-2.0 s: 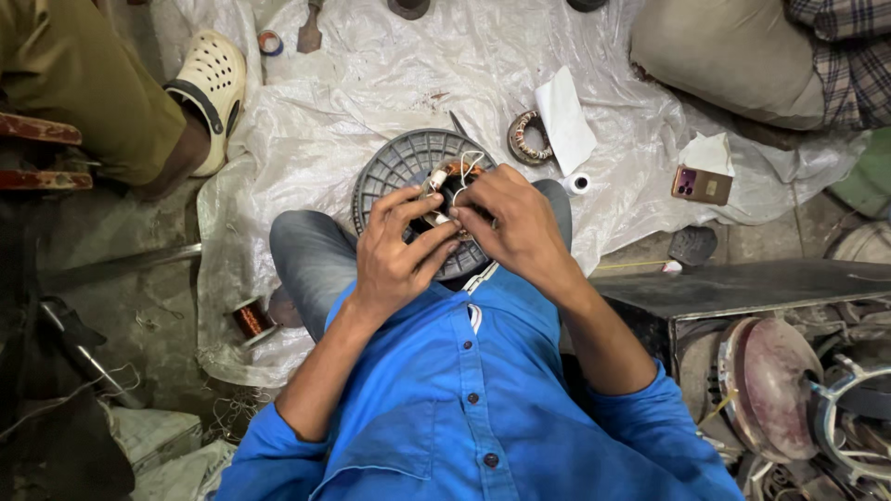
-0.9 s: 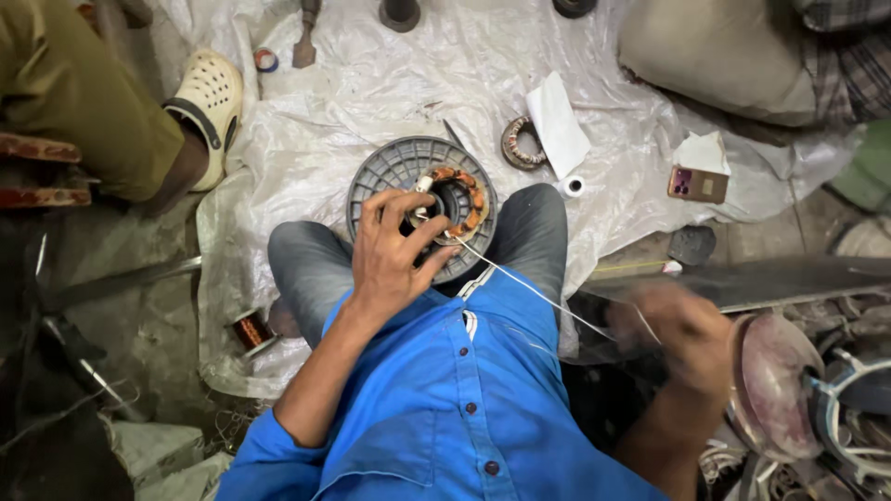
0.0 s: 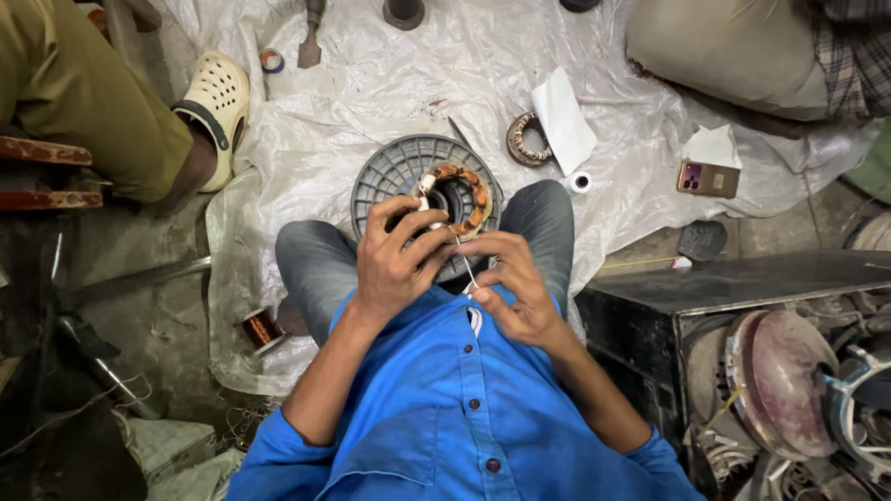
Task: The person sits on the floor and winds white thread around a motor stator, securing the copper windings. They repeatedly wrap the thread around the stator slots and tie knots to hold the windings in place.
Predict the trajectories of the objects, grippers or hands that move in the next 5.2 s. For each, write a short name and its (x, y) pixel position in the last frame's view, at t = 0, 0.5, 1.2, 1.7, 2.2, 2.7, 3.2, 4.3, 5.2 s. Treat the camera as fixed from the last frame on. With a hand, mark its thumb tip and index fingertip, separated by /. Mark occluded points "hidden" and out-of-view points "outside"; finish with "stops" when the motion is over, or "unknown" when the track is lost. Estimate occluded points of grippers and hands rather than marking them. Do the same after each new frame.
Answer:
length of white thread: (466, 264) (453, 254) (452, 259) (584, 270) (439, 260) (407, 241) (407, 244) (439, 243) (447, 240)
left hand: (451, 246)/(448, 231) (443, 249)/(444, 226) (478, 323)/(473, 310) (436, 294)/(424, 284) (448, 285)/(439, 250) (452, 279)/(449, 266) (456, 279)/(457, 271) (446, 255)/(439, 220) (450, 267)/(449, 256)
right hand: (473, 292)/(480, 289) (461, 285)/(463, 289) (520, 285)/(508, 277) outside (501, 285)/(486, 277) (488, 282)/(501, 251) (503, 259)/(497, 250) (496, 215)/(502, 207) (470, 231)/(476, 212)

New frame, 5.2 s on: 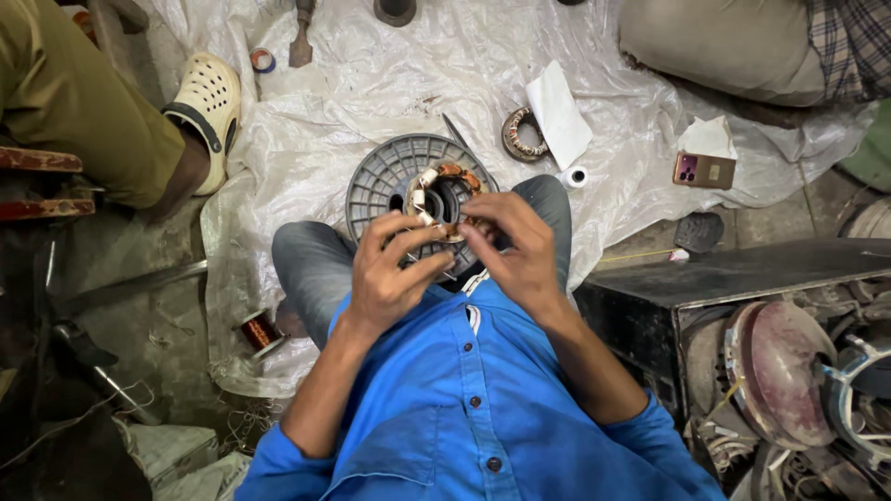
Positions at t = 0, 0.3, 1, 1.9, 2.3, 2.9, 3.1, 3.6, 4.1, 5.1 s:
length of white thread: (443, 239) (406, 238) (420, 261) (427, 244) (427, 242) (460, 210) (455, 206) (451, 206) (457, 207) (459, 207)
left hand: (447, 266)/(445, 256) (444, 275)/(444, 262) (432, 309)/(450, 304) (413, 275)/(424, 260) (423, 267)/(436, 252) (440, 237)/(443, 215) (444, 240)/(446, 224) (442, 241)/(444, 224) (448, 247)/(442, 221) (451, 244)/(446, 227)
right hand: (466, 230)/(472, 211) (476, 284)/(470, 263) (509, 316)/(510, 304) (454, 242)/(452, 228) (457, 251)/(442, 231) (457, 256)/(461, 247) (456, 262)/(458, 251) (462, 259)/(462, 249) (462, 262)/(466, 255) (466, 255)/(469, 248)

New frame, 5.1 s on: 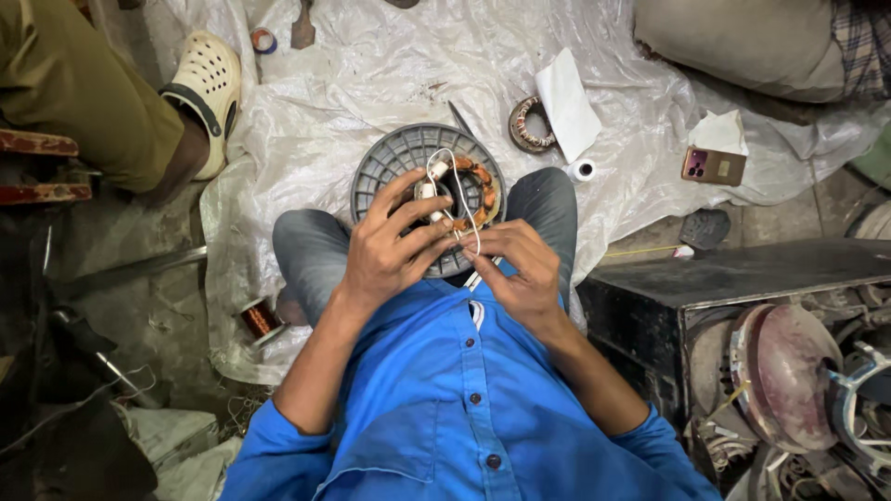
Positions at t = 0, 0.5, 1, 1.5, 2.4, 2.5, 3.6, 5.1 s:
length of white thread: (464, 202) (455, 189) (453, 186) (449, 187) (444, 179) (445, 193) (507, 287) (453, 238)
left hand: (454, 240)/(450, 223) (454, 240)/(442, 223) (456, 240)/(435, 219) (448, 229)/(431, 209) (453, 232)/(448, 215) stops
right hand: (469, 252)/(473, 244) (454, 221)/(458, 214) (448, 212)/(457, 208) (447, 217)/(455, 209) (465, 204)/(480, 191) (466, 242)/(483, 233) (570, 291)/(558, 307) (458, 292)/(455, 296)

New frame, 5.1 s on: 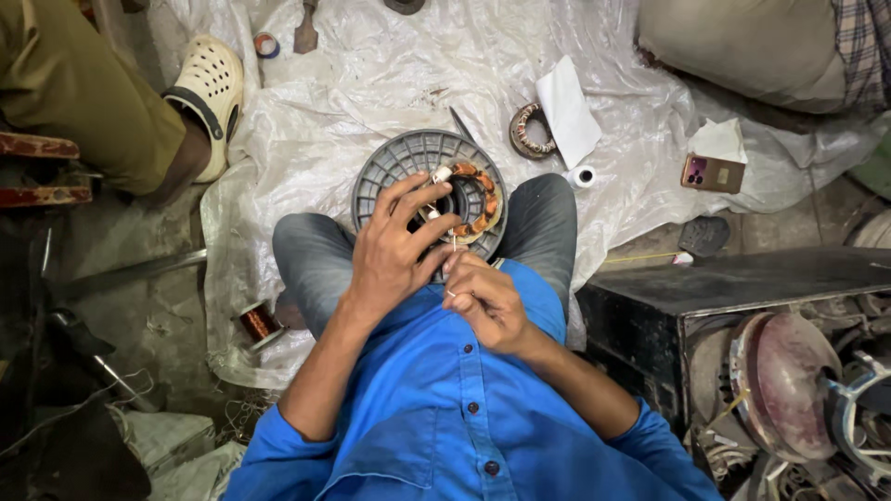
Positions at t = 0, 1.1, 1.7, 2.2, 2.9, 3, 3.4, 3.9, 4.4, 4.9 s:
length of white thread: (454, 245) (462, 276) (456, 274) (497, 312) (605, 306) (606, 311) (444, 257) (449, 247) stops
left hand: (454, 247)/(454, 223) (464, 244)/(448, 218) (463, 242)/(452, 224) (480, 303)/(492, 296) (489, 320)/(484, 309) (490, 318)/(485, 309) (478, 290)/(462, 252) (469, 268)/(462, 266) stops
right hand: (458, 299)/(455, 302) (471, 335)/(472, 328) (455, 329)/(457, 325) (518, 351)/(514, 344) unknown

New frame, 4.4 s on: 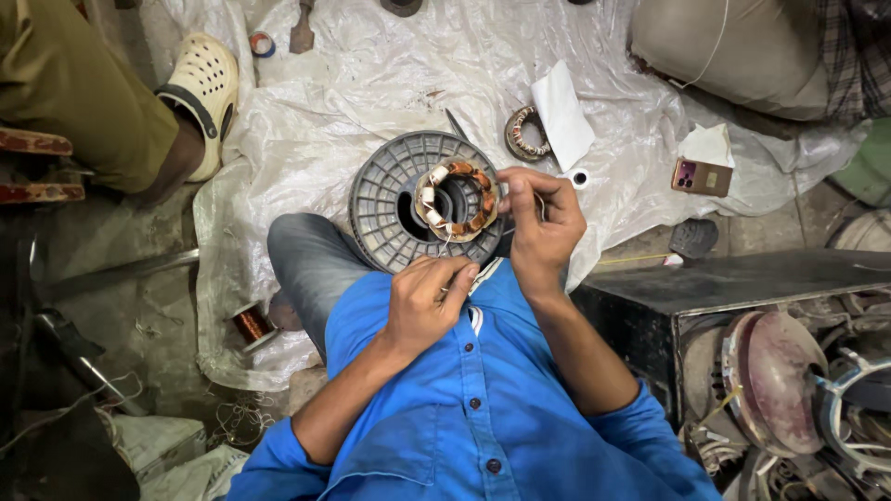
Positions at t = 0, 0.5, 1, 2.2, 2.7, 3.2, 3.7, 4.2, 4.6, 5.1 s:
length of white thread: (445, 245) (446, 245) (445, 245) (441, 239) (451, 231) (442, 270) (450, 282) (443, 274) (451, 249) (429, 258)
left hand: (474, 268)/(468, 267) (475, 269)/(470, 265) (477, 269)/(470, 266) (465, 268)/(459, 237) (452, 252)/(450, 239) (469, 294)/(479, 280) (482, 342)/(490, 344) (454, 335)/(472, 343) (408, 270)/(434, 301) (434, 256)/(457, 294)
right hand: (518, 182)/(519, 182) (506, 175)/(508, 177) (511, 169)/(514, 172) (471, 201)/(474, 193) (466, 212)/(470, 198) (461, 362)/(452, 344) (499, 283)/(483, 274) (542, 269)/(540, 275) (612, 235)/(638, 220) (470, 292)/(462, 273)

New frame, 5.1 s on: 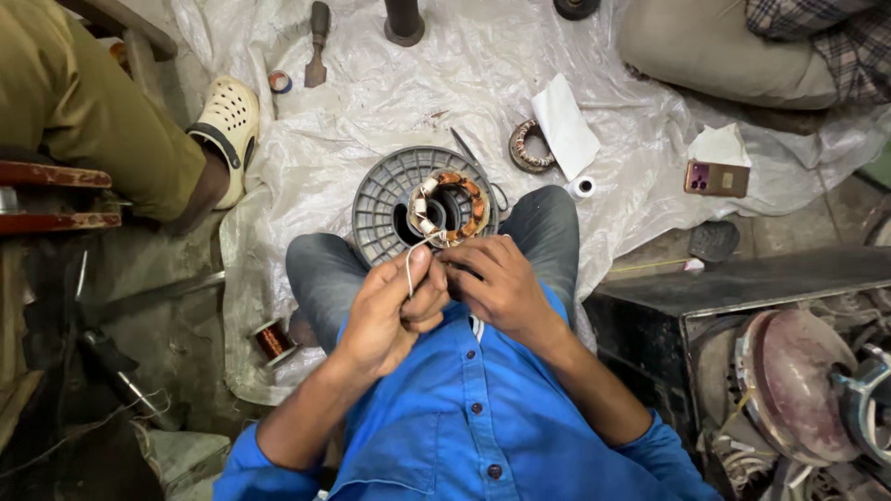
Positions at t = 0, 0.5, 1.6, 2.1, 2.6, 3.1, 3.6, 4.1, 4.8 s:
length of white thread: (414, 253) (418, 243) (455, 198) (462, 205) (457, 215) (461, 212) (461, 210) (452, 224) (459, 201)
left hand: (414, 249)/(437, 284) (426, 236)/(441, 272) (438, 238)/(438, 221) (440, 251)/(450, 234) (447, 250)/(440, 238) (442, 255)/(432, 245) (448, 253)/(443, 240) (445, 252)/(440, 241) (437, 248)/(437, 230)
right hand: (459, 287)/(448, 267) (634, 226)/(640, 207) (457, 251)/(462, 242) (465, 254)/(471, 245) (462, 269)/(464, 260) (465, 262)/(469, 254) (470, 255)/(472, 249) (461, 268)/(462, 264) (468, 239)/(471, 233)

